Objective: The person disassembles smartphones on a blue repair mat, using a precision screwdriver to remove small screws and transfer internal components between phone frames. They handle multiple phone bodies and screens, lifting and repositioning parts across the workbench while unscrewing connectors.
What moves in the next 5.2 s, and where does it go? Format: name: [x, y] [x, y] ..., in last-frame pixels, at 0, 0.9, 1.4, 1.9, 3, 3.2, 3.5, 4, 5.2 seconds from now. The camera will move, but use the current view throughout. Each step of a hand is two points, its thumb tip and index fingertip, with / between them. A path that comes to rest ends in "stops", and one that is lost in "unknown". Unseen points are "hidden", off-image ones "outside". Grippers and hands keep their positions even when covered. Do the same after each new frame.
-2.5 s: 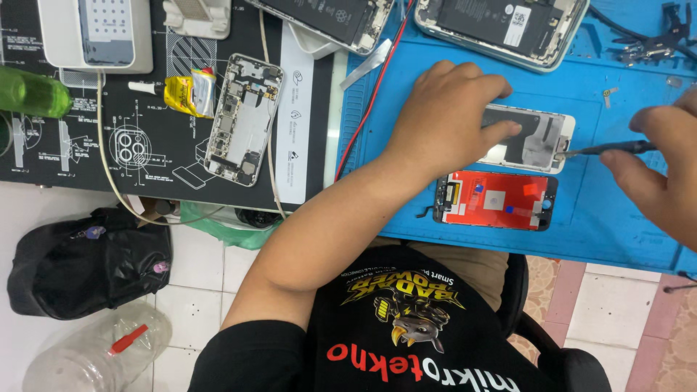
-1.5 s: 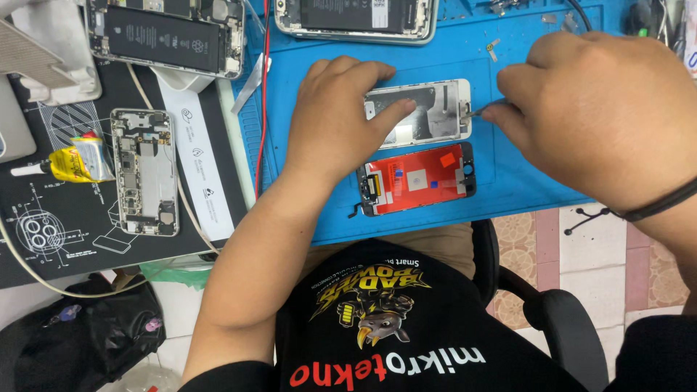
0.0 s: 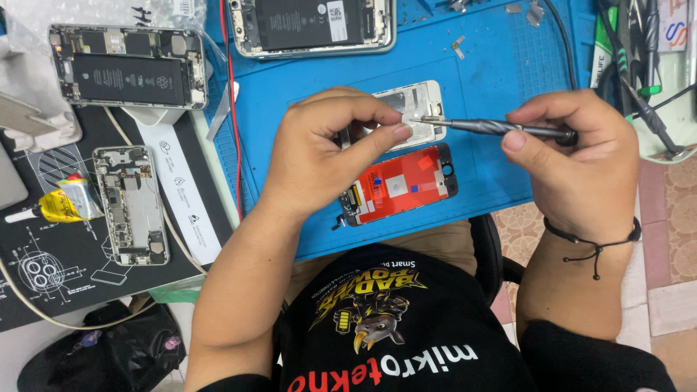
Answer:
precision screwdriver: [495, 127] [493, 141] [472, 145] [476, 151] [490, 151] [491, 152] [526, 119] [482, 83] [460, 83]
left hand: [402, 134]/[395, 120] [411, 163]/[404, 150] [401, 164]/[398, 147] [402, 177]/[399, 159] [410, 175]/[406, 160] [412, 174]/[408, 160] [398, 145]/[396, 83] [383, 139]/[381, 76] [383, 141]/[381, 86]
right hand: [504, 142]/[525, 121] [507, 146]/[512, 133] [502, 144]/[494, 139] [503, 149]/[501, 142] [506, 151]/[512, 144] [508, 147]/[510, 146] [531, 120]/[548, 110] [487, 90]/[494, 73] [461, 88]/[476, 62]

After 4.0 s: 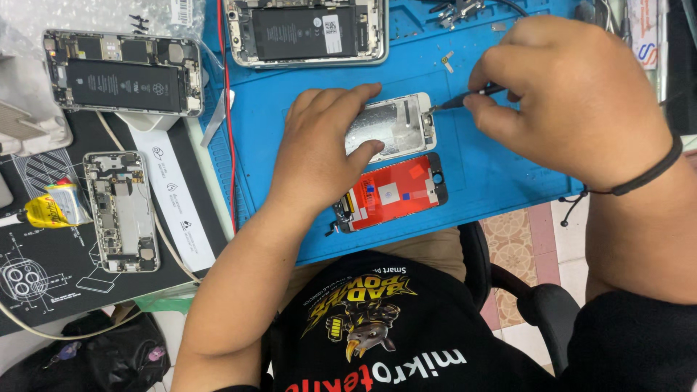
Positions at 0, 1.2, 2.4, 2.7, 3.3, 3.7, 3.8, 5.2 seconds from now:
precision screwdriver: [470, 97] [449, 97] [480, 151] [477, 153] [480, 154] [480, 157] [478, 158] [483, 90]
left hand: [376, 148]/[375, 88] [376, 150]/[375, 98] [401, 154]/[400, 143] [390, 155]/[393, 139] [398, 165]/[397, 151] [402, 170]/[398, 158] [403, 172]/[398, 159] [381, 153]/[367, 89]
right hand: [475, 103]/[482, 88] [451, 101]/[465, 77] [480, 158]/[494, 143] [486, 157]/[494, 147] [483, 159]/[492, 145] [484, 163]/[496, 149] [483, 163]/[492, 151] [478, 101]/[498, 78]

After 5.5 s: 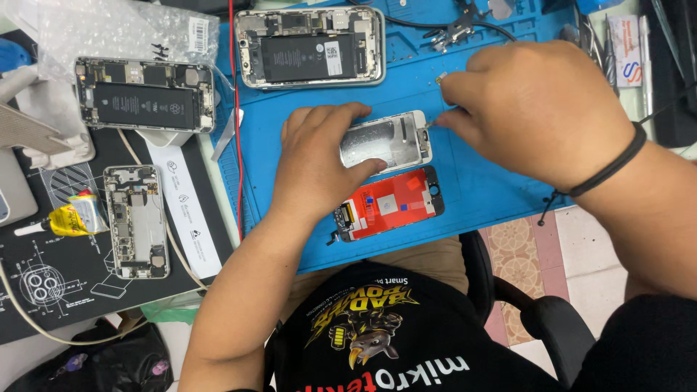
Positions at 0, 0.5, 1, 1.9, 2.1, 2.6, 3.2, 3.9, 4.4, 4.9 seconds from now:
precision screwdriver: [439, 119] [457, 107] [512, 68] [539, 99] [490, 124] [367, 145] [359, 168] stops
white phone screen assembly: [378, 144] [378, 144] [392, 146] outside outside outside stops
open phone body with black battery and bubble wrap: [145, 96] [145, 96] [145, 96] [145, 96] [145, 96] [145, 96] [136, 98] [107, 19] [105, 48] [110, 47]
left hand: [379, 167]/[367, 112] [375, 171]/[365, 119] [360, 175]/[359, 136] outside outside [29, 233]/[14, 230] [204, 205]/[196, 190] [215, 212]/[199, 198] [215, 218]/[200, 207] [229, 214]/[209, 206]
right hand: [452, 125]/[463, 100] [440, 118]/[459, 99] [483, 90]/[505, 89] [503, 115]/[513, 118] [502, 129]/[507, 131] [380, 157]/[375, 143] [171, 135]/[95, 41] [127, 67]/outside [132, 94]/[69, 15] [273, 119]/[266, 74]

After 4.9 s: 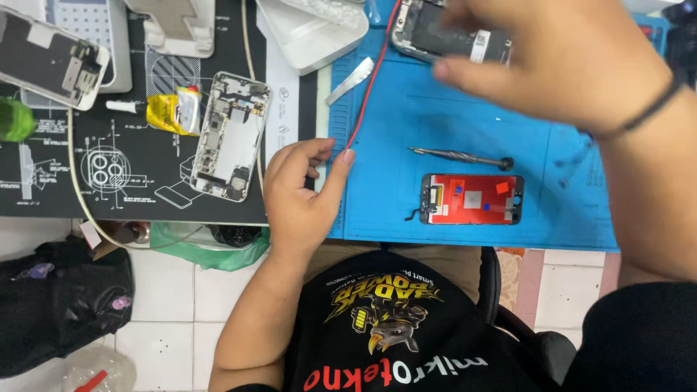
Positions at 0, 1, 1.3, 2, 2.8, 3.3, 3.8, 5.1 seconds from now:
open phone body with white-labelled battery: [457, 35] [457, 35] [457, 35] [457, 35] [455, 30] [492, 8] [490, 4] [459, 40]
right hand: [455, 75]/[467, 30] [514, 232]/[551, 176] [519, 224]/[555, 175] [537, 132]/[572, 79] [474, 80]/outside [514, 68]/outside [508, 62]/outside unknown

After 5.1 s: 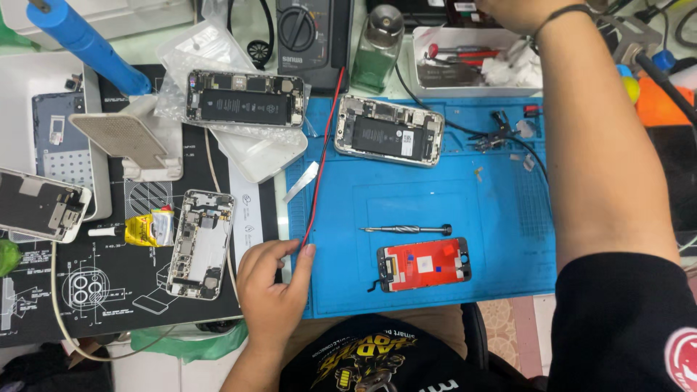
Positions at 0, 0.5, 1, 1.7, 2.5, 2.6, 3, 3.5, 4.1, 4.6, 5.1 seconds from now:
precision screwdriver: [406, 230] [406, 230] [406, 230] [406, 230] [406, 230] [406, 230] [404, 230] [407, 240] [515, 211] [521, 211] [515, 218]
red-backed phone screen with barcode sticker: hidden hidden [502, 9] [449, 195] [420, 204] stops
left hand: [310, 249]/[296, 244] [308, 247]/[295, 242] [306, 249]/[294, 245] [312, 251]/[299, 251] [312, 247]/[298, 247] [312, 246]/[298, 246] [313, 245]/[300, 247] [316, 245]/[303, 246] [396, 209]/[392, 173] [391, 224]/[396, 173] [391, 224]/[397, 176]

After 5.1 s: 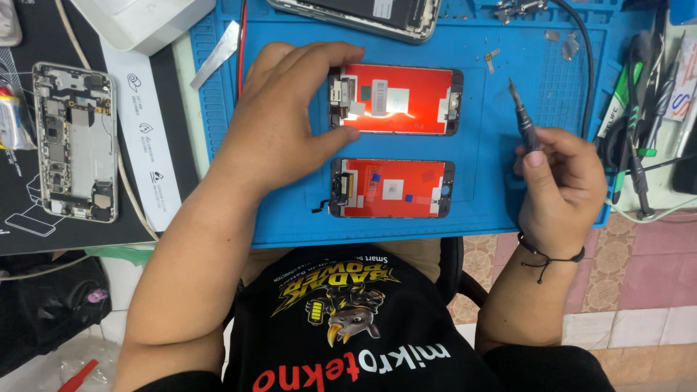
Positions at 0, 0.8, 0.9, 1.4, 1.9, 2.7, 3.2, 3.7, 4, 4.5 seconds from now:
precision screwdriver: [528, 133] [529, 116] [523, 107] [515, 99] [506, 102] [497, 91] [507, 97] [516, 105] [508, 123] [452, 140]
red-backed phone screen with barcode sticker: [395, 99] [386, 109] [386, 108] [385, 109] [386, 110] [387, 111] [388, 111] [393, 113] stops
left hand: [347, 133]/[355, 54] [336, 142]/[346, 60] [336, 141]/[346, 61] [336, 141]/[346, 62] [337, 140]/[345, 61] [335, 141]/[349, 68] [340, 144]/[349, 82] [358, 123]/[348, 82] [366, 129]/[362, 99] [368, 132]/[363, 120]
right hand: [531, 154]/[541, 142] [572, 122]/[571, 122] [556, 108]/[557, 113] [542, 95]/[547, 102] [532, 91]/[541, 98] [487, 104]/[525, 73] [496, 99]/[511, 59] [529, 122]/[542, 101] [520, 129]/[533, 112] [455, 156]/[475, 137]

